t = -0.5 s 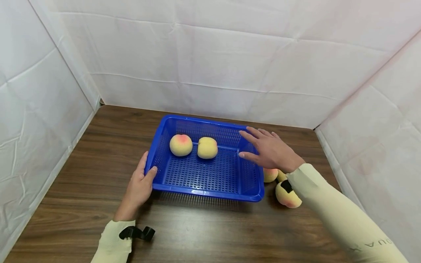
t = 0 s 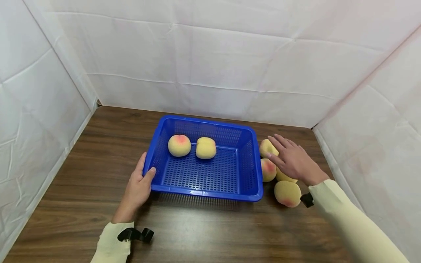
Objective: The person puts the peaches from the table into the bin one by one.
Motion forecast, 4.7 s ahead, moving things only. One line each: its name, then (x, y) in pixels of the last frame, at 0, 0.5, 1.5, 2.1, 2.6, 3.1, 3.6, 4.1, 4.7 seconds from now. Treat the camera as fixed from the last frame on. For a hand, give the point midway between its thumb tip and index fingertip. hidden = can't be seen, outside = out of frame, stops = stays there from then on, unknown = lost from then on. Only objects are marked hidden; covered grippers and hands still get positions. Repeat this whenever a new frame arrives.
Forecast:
yellow peach with pink blush: (285, 175) (285, 175) (285, 172) (285, 172) (286, 171) (290, 169) (295, 166) (296, 164) (291, 156)
right hand: (267, 147) (279, 163) (279, 165) (278, 167) (280, 166) (284, 163) (289, 160) (290, 157) (284, 150)

